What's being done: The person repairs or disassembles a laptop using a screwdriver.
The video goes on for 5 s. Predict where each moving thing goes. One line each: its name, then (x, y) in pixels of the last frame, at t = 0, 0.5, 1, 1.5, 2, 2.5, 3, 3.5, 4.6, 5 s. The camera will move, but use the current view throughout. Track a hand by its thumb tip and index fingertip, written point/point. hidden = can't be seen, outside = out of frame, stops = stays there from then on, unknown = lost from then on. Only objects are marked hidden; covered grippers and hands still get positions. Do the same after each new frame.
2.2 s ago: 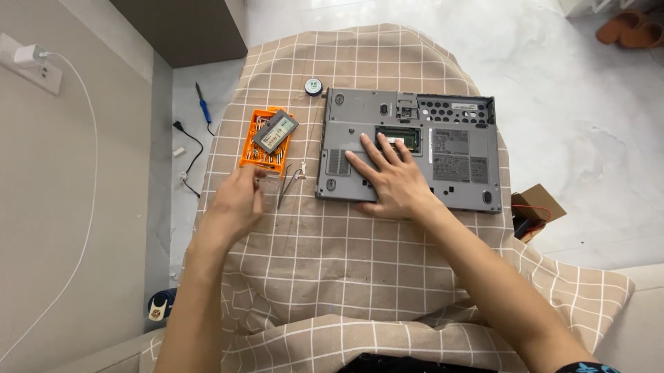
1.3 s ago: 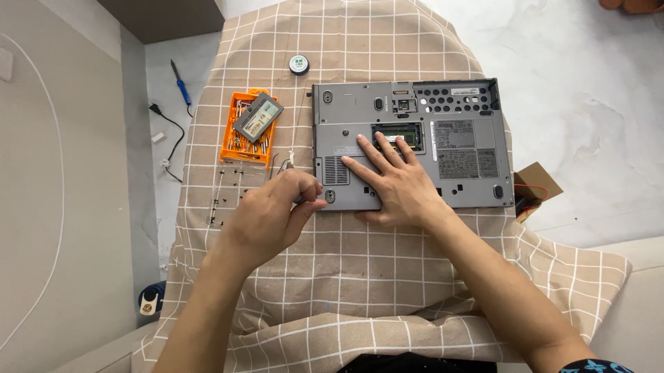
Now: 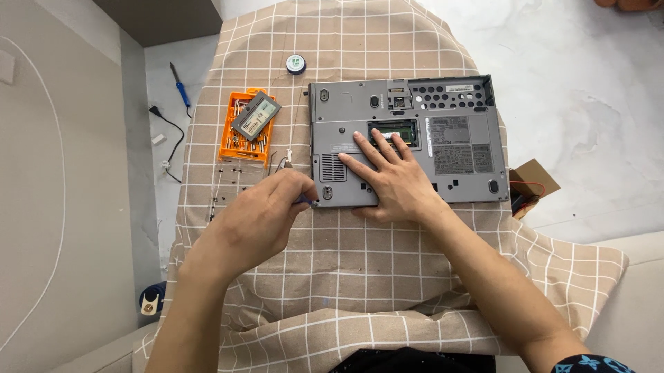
left hand: (309, 205)/(309, 190) (319, 188)/(304, 182) (316, 195)/(308, 182) (329, 179)/(286, 198) (293, 207)/(292, 194) (295, 209)/(299, 195) (314, 176)/(284, 200) (300, 196)/(282, 194) (301, 216)/(302, 204) (311, 188)/(287, 200)
right hand: (358, 217)/(341, 157) (345, 217)/(339, 158) (313, 201)/(309, 186) (304, 208)/(313, 199) (305, 225)/(299, 205) (312, 207)/(320, 202) (304, 204)/(314, 198) (295, 221)/(299, 196) (320, 213)/(316, 206) (307, 201)/(314, 198)

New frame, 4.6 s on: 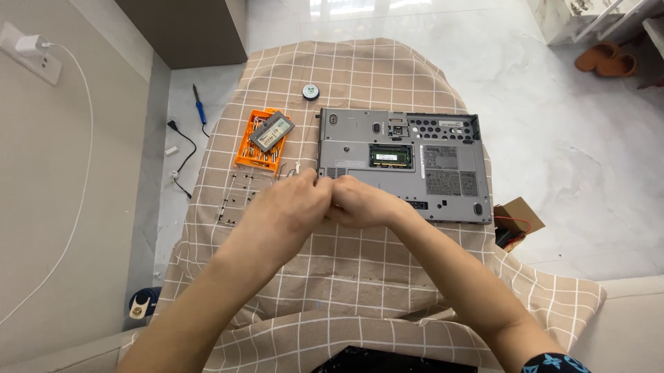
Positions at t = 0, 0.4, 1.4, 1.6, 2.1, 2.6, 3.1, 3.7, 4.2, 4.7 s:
gray laptop: (403, 164) (403, 164) (403, 164) (403, 164) (403, 164) (403, 164) (403, 164) (403, 164) (409, 160) (403, 143)
blue and gray screwdriver: hidden hidden (323, 186) (322, 187) (293, 187) (287, 196) (296, 202) (324, 201) (298, 233) (260, 257)
left hand: (313, 207)/(316, 196) (323, 185)/(300, 194) (335, 191)/(311, 179) (318, 193)/(316, 179) (297, 194)/(287, 178) (283, 205)/(280, 185) (289, 211)/(287, 193) (324, 229)/(329, 211) (300, 244)/(287, 227) (255, 272)/(244, 256)
right hand: (326, 214)/(323, 207) (315, 203)/(322, 200) (323, 201)/(322, 193) (323, 203)/(320, 193) (339, 230)/(326, 174) (346, 234)/(331, 186) (343, 238)/(335, 191) (341, 234)/(335, 189) (336, 225)/(332, 174) (375, 166)/(381, 123)

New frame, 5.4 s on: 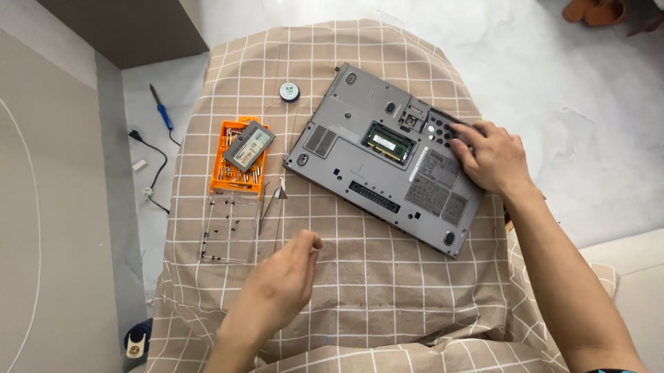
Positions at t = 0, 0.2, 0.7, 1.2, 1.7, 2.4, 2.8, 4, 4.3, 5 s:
gray laptop: (392, 160) (392, 162) (400, 171) (395, 169) (386, 168) (383, 173) stops
blue and gray screwdriver: (302, 272) (313, 267) (343, 252) (328, 233) (280, 230) (313, 256) hidden hidden hidden hidden
left hand: (314, 251)/(310, 243) (314, 262)/(322, 246) (360, 282)/(358, 233) (331, 261)/(329, 213) (298, 239)/(288, 208) (329, 262)/(319, 243) (310, 281)/(342, 262) (309, 250)/(298, 256) (321, 269)/(295, 268) (310, 265)/(286, 265)
right hand: (454, 144)/(455, 126) (466, 140)/(480, 135) (483, 149)/(484, 165) (473, 202)/(475, 199) (455, 213)/(465, 213) (354, 251)/(350, 230) (333, 262)/(323, 250) (321, 262)/(317, 251) (321, 281)/(308, 252) (320, 281)/(300, 251)

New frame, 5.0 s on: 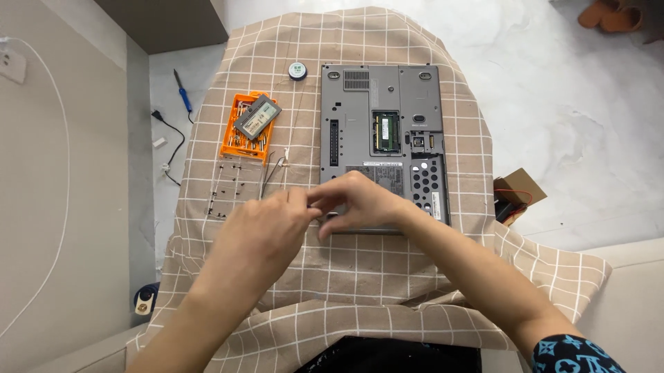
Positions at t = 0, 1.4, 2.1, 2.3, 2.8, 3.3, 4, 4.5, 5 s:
blue and gray screwdriver: hidden hidden (311, 211) (308, 209) (302, 205) (277, 203) (293, 214) (290, 216) (270, 216)
left hand: (312, 212)/(291, 212) (324, 217)/(292, 206) (324, 230)/(313, 207) (306, 211)/(295, 204) (314, 205)/(274, 209) (277, 206)/(255, 196) (292, 227)/(282, 211) (284, 230)/(282, 211) (265, 225)/(260, 204)
right hand: (320, 232)/(304, 205) (311, 223)/(303, 205) (314, 223)/(311, 216) (315, 226)/(300, 212) (315, 219)/(306, 205) (333, 237)/(315, 209) (334, 241)/(332, 219) (334, 240)/(340, 220) (334, 240)/(343, 222)

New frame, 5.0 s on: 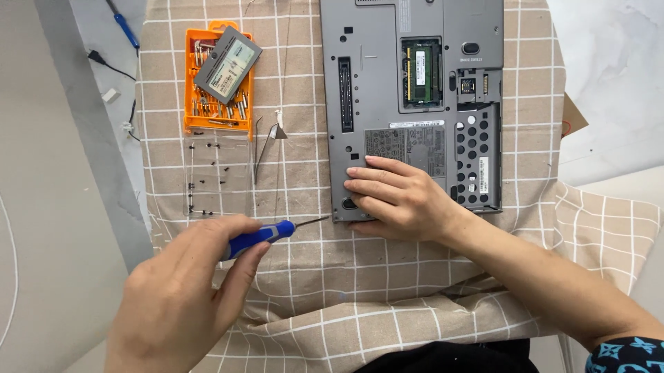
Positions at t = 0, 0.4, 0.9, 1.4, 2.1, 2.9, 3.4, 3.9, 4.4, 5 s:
gray laptop: (413, 88) (413, 88) (413, 88) (408, 79) (405, 92) (430, 81) (499, 74) (469, 114) (432, 146) (378, 162)
blue and gray screwdriver: (266, 235) (285, 239) (300, 238) (250, 192) (286, 174) (243, 234) (245, 270) (281, 263) (280, 263) (273, 263)
left hand: (262, 248)/(249, 222) (287, 256)/(275, 233) (299, 260)/(295, 237) (274, 190)/(252, 158) (314, 174)/(307, 145) (288, 237)/(299, 173) (294, 283)/(303, 202) (325, 260)/(312, 220) (327, 266)/(316, 225) (310, 260)/(304, 225)
right hand: (352, 227)/(362, 204) (353, 228)/(362, 204) (376, 223)/(371, 215) (475, 125)/(506, 92) (469, 104)/(461, 120) (516, 115)/(495, 112) (563, 127)/(547, 108) (539, 150)/(535, 118) (522, 170)/(522, 132) (524, 206)/(518, 128)

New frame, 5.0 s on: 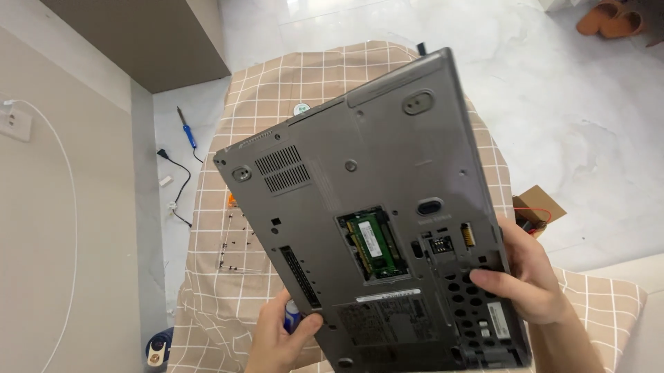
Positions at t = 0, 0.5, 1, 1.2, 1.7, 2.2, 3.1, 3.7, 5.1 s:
gray laptop: (373, 236) (380, 228) (367, 214) (369, 206) (356, 203) (414, 233) (600, 292) (468, 212) (418, 194)
blue and gray screwdriver: (292, 316) (284, 303) (277, 295) (274, 291) (265, 282) (310, 292) (277, 304) (119, 301) (179, 272)
left hand: (321, 315)/(318, 288) (301, 300)/(309, 305) (276, 271)/(296, 275) (277, 266)/(297, 269) (282, 283)/(290, 262) (340, 287)/(333, 263) (307, 296)/(304, 281) (98, 288)/(106, 284) (194, 259)/(163, 266)
right hand: (478, 271)/(467, 217) (483, 256)/(444, 199) (463, 236)/(428, 181) (464, 232)/(432, 177) (487, 271)/(456, 194) (478, 232)/(469, 214) (569, 275)/(560, 271) (513, 238)/(492, 227) (453, 203)/(473, 224)

